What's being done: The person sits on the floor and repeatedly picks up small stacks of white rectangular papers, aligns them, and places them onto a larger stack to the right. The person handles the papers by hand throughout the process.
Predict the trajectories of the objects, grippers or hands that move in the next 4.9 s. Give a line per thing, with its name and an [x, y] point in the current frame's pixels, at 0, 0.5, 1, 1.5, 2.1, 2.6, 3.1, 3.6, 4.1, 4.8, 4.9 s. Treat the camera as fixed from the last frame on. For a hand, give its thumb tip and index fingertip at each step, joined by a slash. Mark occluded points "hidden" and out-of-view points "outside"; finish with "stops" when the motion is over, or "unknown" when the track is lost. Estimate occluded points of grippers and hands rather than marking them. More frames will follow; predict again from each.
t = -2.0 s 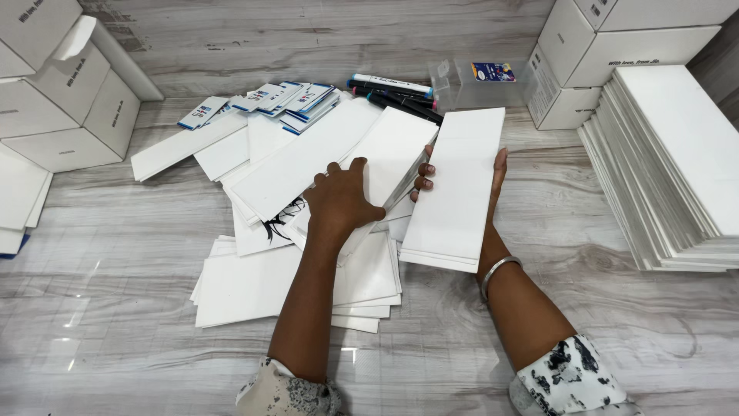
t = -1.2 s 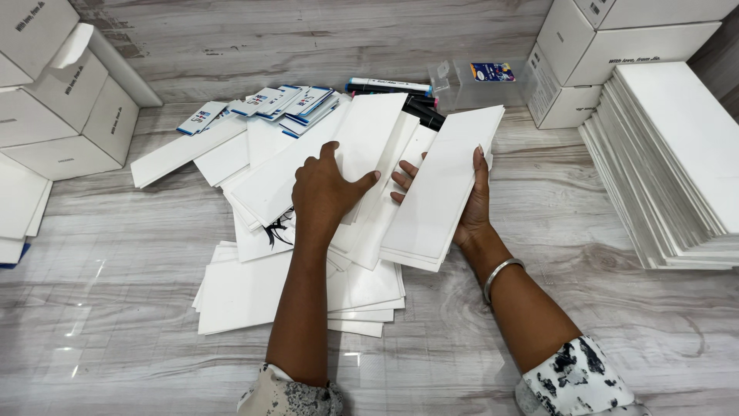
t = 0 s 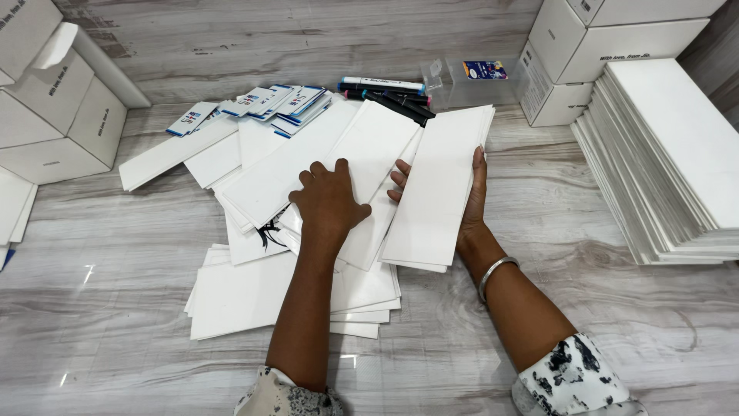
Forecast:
stack of white rectangular papers: [439, 187] [436, 186] [438, 190] [437, 191] [437, 189] [441, 190] [444, 190] [437, 185] [466, 192] [447, 194] [449, 195]
left hand: [364, 214]/[338, 171] [386, 177]/[344, 148] [387, 206]/[346, 170] [371, 225]/[341, 184] [373, 190]/[337, 154] [403, 180]/[366, 149] [407, 191]/[353, 168] [445, 208]/[406, 167] [460, 227]/[446, 187] [379, 226]/[357, 174] [378, 216]/[355, 170]
right hand: [484, 153]/[424, 148] [481, 152]/[418, 147] [486, 153]/[422, 148] [483, 153]/[424, 148] [484, 151]/[423, 144] [476, 149]/[438, 137] [477, 149]/[446, 143] [482, 148]/[446, 145] [506, 151]/[443, 140] stops

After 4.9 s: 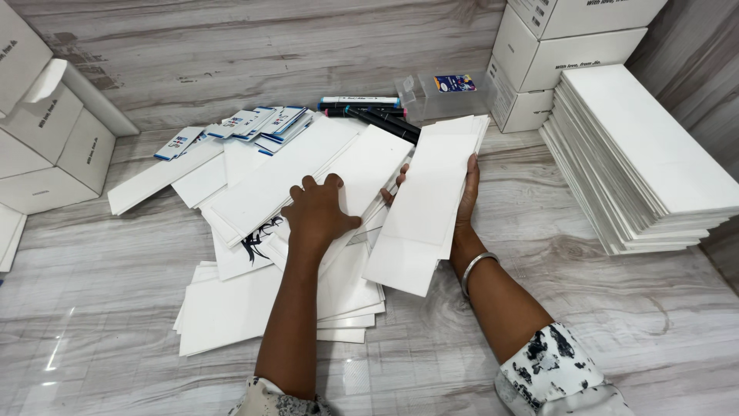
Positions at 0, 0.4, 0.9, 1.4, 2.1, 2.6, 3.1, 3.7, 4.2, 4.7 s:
stack of white rectangular papers: [426, 202] [424, 196] [493, 112] [479, 140] [468, 156] [426, 160] [558, 106] [659, 115] [625, 120] [625, 120]
stack of white rectangular papers: hidden hidden [342, 204] [342, 204] [342, 204] [342, 204] [342, 204] [342, 204] [342, 204] [362, 188]
left hand: [360, 227]/[336, 184] [420, 207]/[384, 180] [468, 250]/[407, 138] [457, 270]/[432, 162] [454, 275]/[427, 172] [447, 273]/[447, 208] [449, 240]/[455, 208] [452, 235]/[460, 219] [455, 237]/[456, 221] [365, 250]/[328, 188]
right hand: [478, 161]/[419, 148] [481, 157]/[422, 146] [474, 143]/[452, 98] [454, 177]/[475, 77] [446, 179]/[484, 103] [416, 245]/[444, 144] [543, 172]/[601, 88] [620, 148]/[684, 94] [575, 131]/[653, 53] [425, 160]/[406, 158]

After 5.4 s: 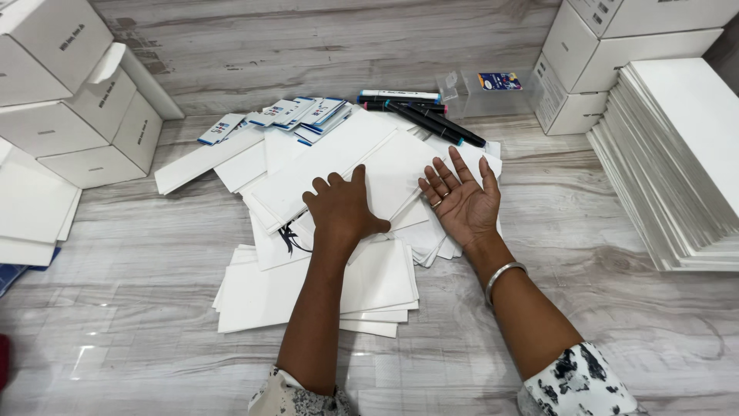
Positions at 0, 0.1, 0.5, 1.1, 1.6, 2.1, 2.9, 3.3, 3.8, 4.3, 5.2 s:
stack of white rectangular papers: [387, 179] [385, 181] [367, 156] [419, 165] [444, 184] [437, 183] [453, 188] [443, 191] [454, 192] [448, 192] [459, 181]
left hand: [386, 233]/[357, 172] [386, 226]/[356, 164] [383, 188]/[334, 145] [431, 199]/[387, 157] [382, 237]/[351, 180] [369, 203]/[334, 154] [371, 218]/[338, 173] [343, 223]/[314, 170] [375, 226]/[348, 179] [379, 197]/[341, 166] [459, 218]/[430, 189]
right hand: [484, 158]/[450, 149] [482, 157]/[447, 149] [475, 155]/[432, 150] [472, 152]/[427, 151] [495, 156]/[437, 145] [487, 159]/[431, 153] [499, 165]/[437, 152] [487, 166]/[431, 152] [508, 168]/[443, 148] [493, 165]/[436, 151] [503, 165]/[440, 151]

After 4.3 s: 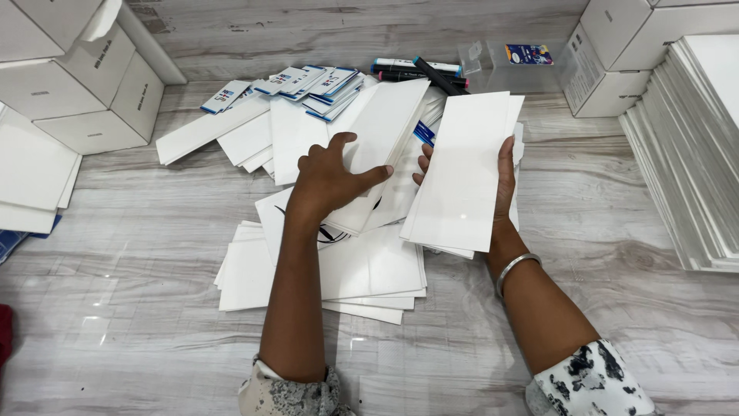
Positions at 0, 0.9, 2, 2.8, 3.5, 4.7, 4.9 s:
stack of white rectangular papers: [464, 171] [478, 159] [468, 170] [489, 162] [448, 178] [587, 77] [537, 99]
white paper with black scribble: [318, 228] [318, 228] [318, 228] [341, 188] hidden hidden hidden
left hand: [390, 174]/[350, 138] [475, 200]/[444, 167] [452, 231]/[427, 167] [384, 196]/[349, 155] [450, 194]/[462, 152] [491, 246]/[460, 125] [474, 240]/[451, 120]
right hand: [515, 143]/[452, 126] [527, 143]/[457, 126] [526, 143]/[455, 127] [561, 131]/[480, 114] [508, 137]/[461, 129] [546, 136]/[515, 82] [493, 158]/[482, 97]

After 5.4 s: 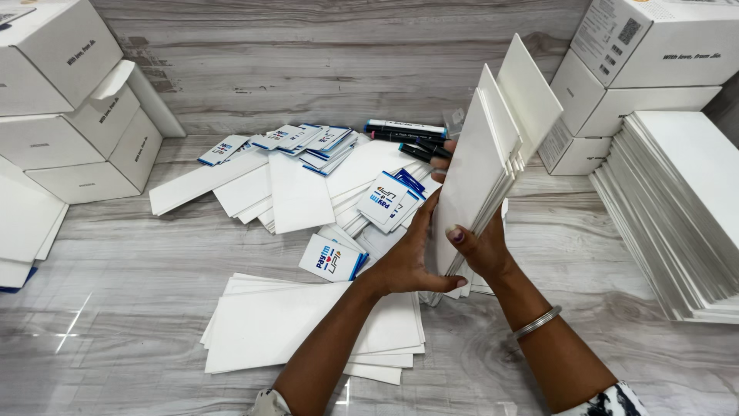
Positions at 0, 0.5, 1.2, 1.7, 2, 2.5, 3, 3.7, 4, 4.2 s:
stack of white rectangular papers: [479, 173] [467, 182] [469, 202] [481, 200] [471, 175] [582, 194] outside outside stops
fanned stack of white papers: [306, 324] [306, 324] [306, 324] [306, 324] [306, 324] [306, 324] [306, 324] [306, 324] [306, 324] [322, 323]
left hand: [461, 288]/[436, 187] [458, 290]/[437, 195] [459, 303]/[433, 202] [464, 291]/[452, 183] [496, 251]/[451, 159] [614, 218]/[593, 173] [586, 303]/[566, 258] [557, 296]/[561, 261] [404, 371]/[430, 276] [362, 400]/[378, 283]
right hand: [448, 231]/[469, 145] [457, 183]/[464, 120] [471, 253]/[481, 159] [479, 233]/[500, 158] [497, 260]/[540, 142] [612, 302]/[655, 197] [733, 247]/outside [690, 203]/outside [517, 236]/[530, 213] [431, 264]/[431, 248]

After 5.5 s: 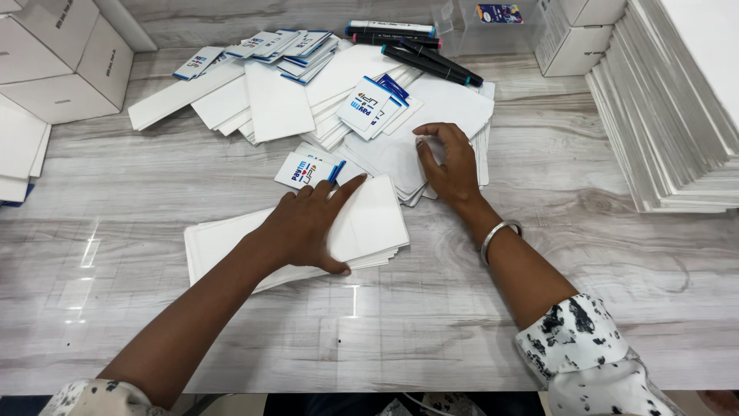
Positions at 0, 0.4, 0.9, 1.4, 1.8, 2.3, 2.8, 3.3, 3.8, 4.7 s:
fanned stack of white papers: [298, 237] [336, 178] [406, 108] [407, 107] [405, 115] [407, 106] [407, 106] [410, 105] [382, 96] [370, 70]
white paper with purple writing: hidden [302, 242] [302, 242] [298, 240] [296, 248] [324, 224] [459, 102] [480, 122] [472, 121] [443, 100]
left hand: [341, 279]/[358, 179] [368, 215]/[356, 102] [424, 132]/[451, 72] [327, 283]/[315, 214] [327, 281]/[315, 207] [352, 195]/[345, 157] [474, 44]/[454, 41] [378, 173]/[374, 91] [380, 157]/[344, 91] [382, 154]/[350, 95]
right hand: [419, 142]/[418, 133] [468, 110]/[454, 109] [441, 130]/[464, 100] [453, 128]/[469, 109] [468, 123]/[472, 108] [471, 114]/[454, 105] [511, 96]/[437, 93] [531, 98]/[458, 88] [542, 102]/[484, 86] [499, 83]/[428, 85]

